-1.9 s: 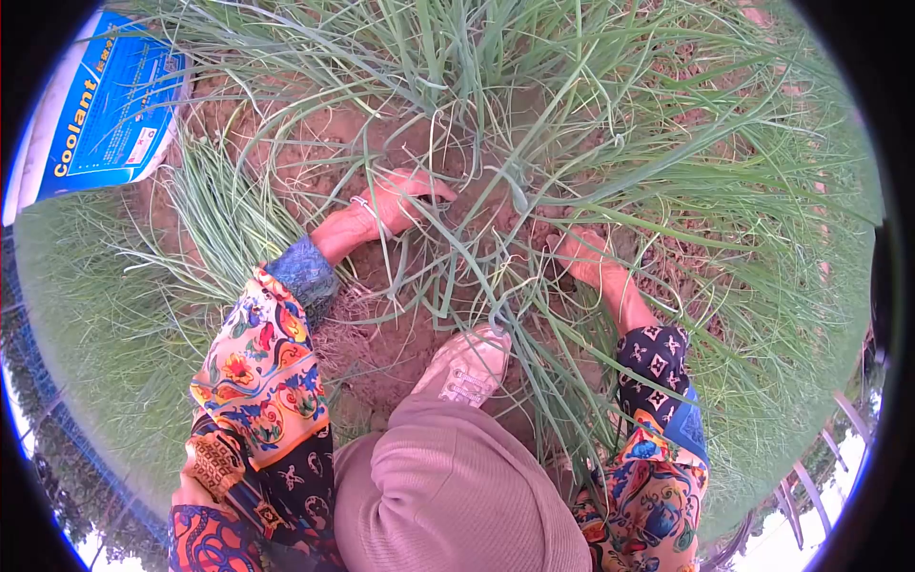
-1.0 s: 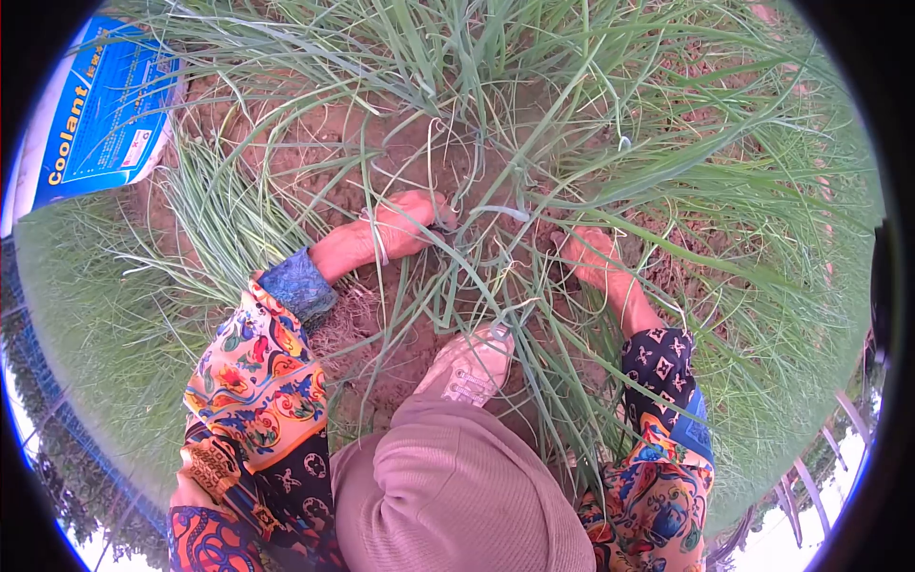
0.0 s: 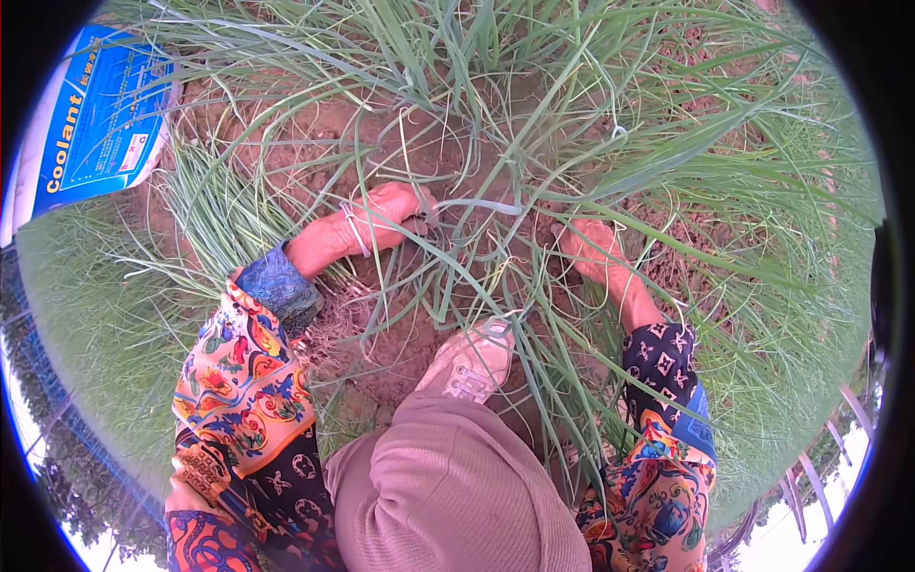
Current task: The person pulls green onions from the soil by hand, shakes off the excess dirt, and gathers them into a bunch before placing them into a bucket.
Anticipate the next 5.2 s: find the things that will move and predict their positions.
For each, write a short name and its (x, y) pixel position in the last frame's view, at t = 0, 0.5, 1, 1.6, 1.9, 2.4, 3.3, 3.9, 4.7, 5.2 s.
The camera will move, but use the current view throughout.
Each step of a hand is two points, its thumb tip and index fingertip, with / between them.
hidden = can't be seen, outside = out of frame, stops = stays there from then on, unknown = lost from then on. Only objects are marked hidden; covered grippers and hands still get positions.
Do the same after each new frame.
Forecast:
left hand: (425, 229)/(429, 222) (438, 219)/(450, 208) (448, 309)/(489, 291) (463, 226)/(475, 218) (476, 230)/(481, 223) (472, 243)/(483, 236) (484, 199)/(515, 158) (458, 142)/(466, 123) (476, 132)/(487, 115) (431, 133)/(434, 123)

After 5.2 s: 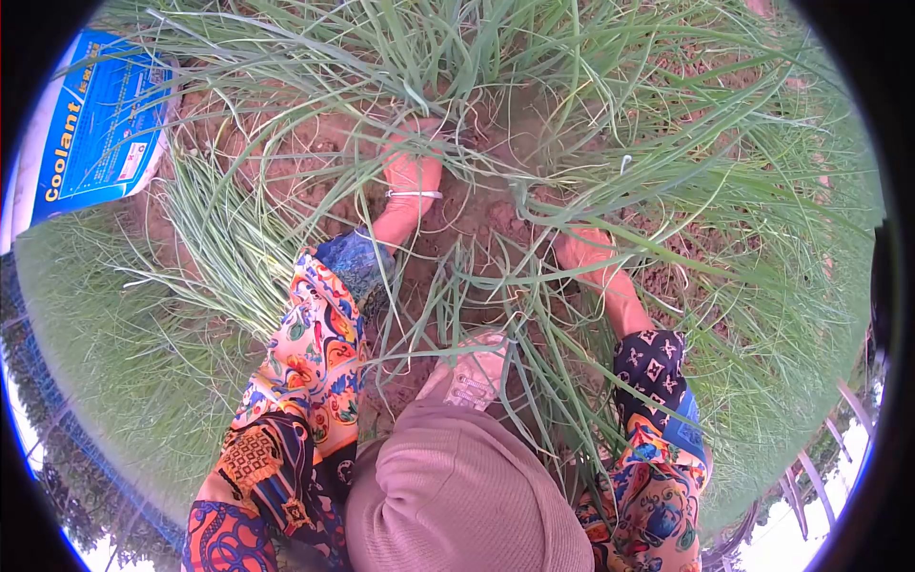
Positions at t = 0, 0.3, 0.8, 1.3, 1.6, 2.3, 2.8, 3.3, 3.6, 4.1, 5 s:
bunch of green onions: (412, 83) (417, 86) (423, 89) (412, 95) (385, 127) (398, 113) (416, 116) (447, 91) (438, 93) (468, 81) (423, 84)
left hand: (430, 145)/(432, 135) (422, 133)/(423, 120) (437, 120)/(434, 113) (437, 122)/(433, 115) (419, 133)/(411, 126) (424, 108)/(415, 107) (430, 98)/(420, 97) (445, 82)/(432, 79) (450, 94)/(437, 88) (467, 84)/(454, 74) (456, 92)/(445, 85)

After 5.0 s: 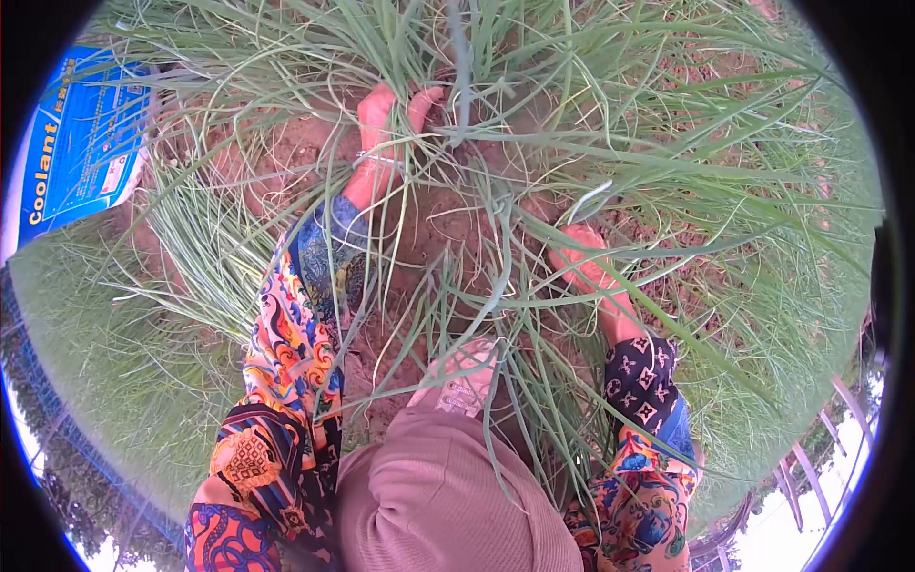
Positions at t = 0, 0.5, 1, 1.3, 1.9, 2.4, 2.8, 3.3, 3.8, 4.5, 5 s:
bunch of green onions: (402, 89) (459, 84) (449, 80) (462, 75) (479, 73) (452, 78) (489, 75) outside (26, 368) (199, 258) (199, 258)
left hand: (436, 95)/(426, 87) (474, 97)/(449, 86) (474, 92)/(462, 88) (480, 91)/(470, 82) (489, 87)/(474, 73) (478, 93)/(469, 77) (498, 102)/(480, 81) outside/(412, 7) (32, 349)/(53, 322) (288, 303)/(282, 287) (426, 80)/(401, 80)
right hand: (547, 243)/(560, 244) (548, 244)/(560, 244) (549, 245)/(559, 245) (549, 245)/(559, 245) (551, 244)/(560, 243) (550, 245)/(558, 243) (550, 245)/(558, 242) (555, 245)/(558, 238) (544, 231)/(556, 227) (546, 233)/(551, 225) (553, 232)/(561, 238)

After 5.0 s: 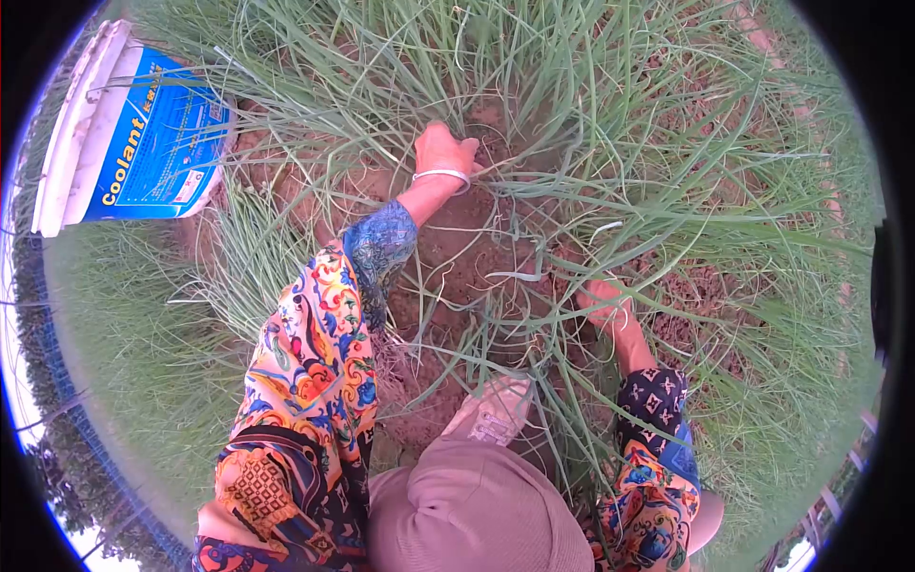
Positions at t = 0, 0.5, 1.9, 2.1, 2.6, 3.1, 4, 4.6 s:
bunch of green onions: (393, 126) (398, 123) (678, 132) (604, 114) (247, 23) (261, 281) (249, 290) (303, 288)
left hand: (470, 143)/(449, 142) (461, 136)/(442, 136) (688, 168)/(681, 135) (641, 148)/(632, 135) (485, 59)/(477, 53) (379, 277)/(379, 268) (447, 291)/(422, 287) (485, 307)/(456, 299)
right hand: (580, 282)/(588, 287) (574, 290)/(587, 290) (784, 195)/(740, 164) (623, 108)/(570, 68) (574, 163)/(570, 165) (552, 190)/(553, 187) (557, 181)/(563, 178) (551, 174)/(557, 173)

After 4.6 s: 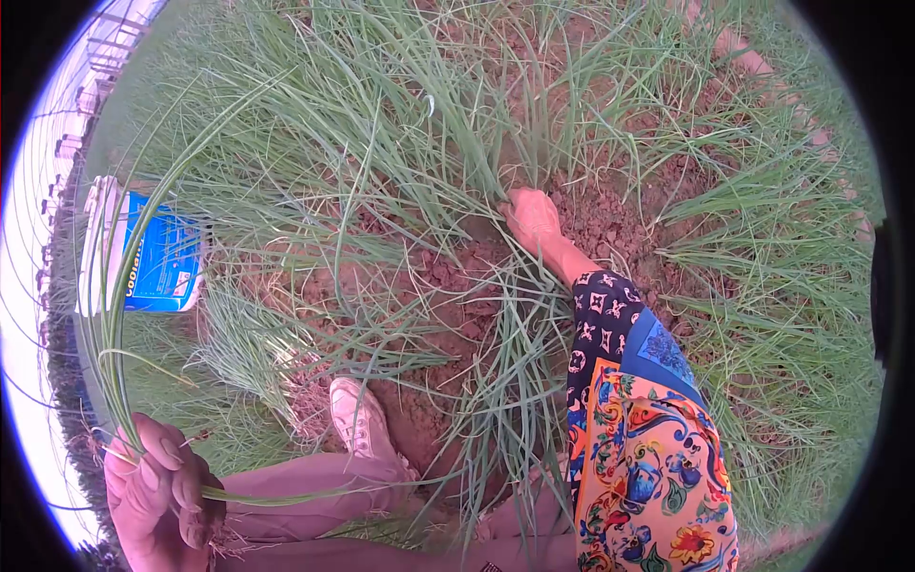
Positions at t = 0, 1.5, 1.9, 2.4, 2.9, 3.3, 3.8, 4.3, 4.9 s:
bunch of green onions: (123, 415) (71, 382) (63, 394) hidden hidden hidden hidden hidden hidden
bunch of green onions: hidden hidden hidden (434, 191) (434, 191) (434, 191) (434, 191) (431, 203) (412, 208)
left hand: (144, 464)/(158, 447) (85, 412)/(100, 381) (72, 442)/(88, 402) (46, 454)/(51, 397) unknown
right hand: (505, 204)/(515, 200) (540, 175)/(547, 173) (533, 221)/(534, 221) (505, 188)/(510, 183) (508, 180)/(516, 175) (490, 194)/(497, 185) (477, 215)/(477, 202) (477, 225)/(481, 213) (454, 223)/(454, 214)

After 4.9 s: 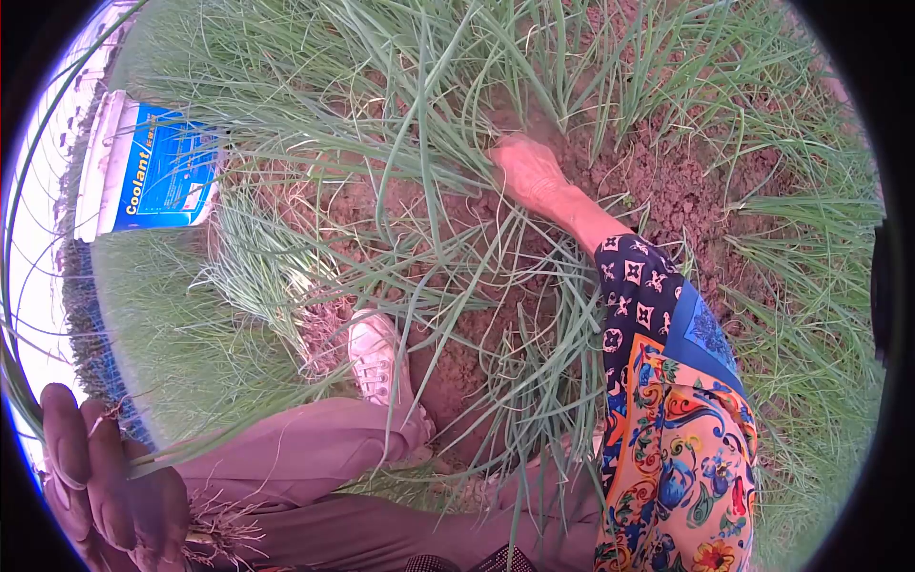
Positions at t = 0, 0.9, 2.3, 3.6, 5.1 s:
bunch of green onions: hidden (27, 391) (36, 407) hidden (270, 250)
bunch of green onions: (465, 150) (493, 124) (453, 150) (41, 286) hidden
left hand: (51, 443)/(61, 403) (52, 412)/(65, 397) (66, 435)/(83, 363) unknown
right hand: (495, 169)/(496, 160) (520, 141)/(525, 129) (483, 178)/(492, 165) (210, 136)/(265, 143) (606, 158)/(604, 154)

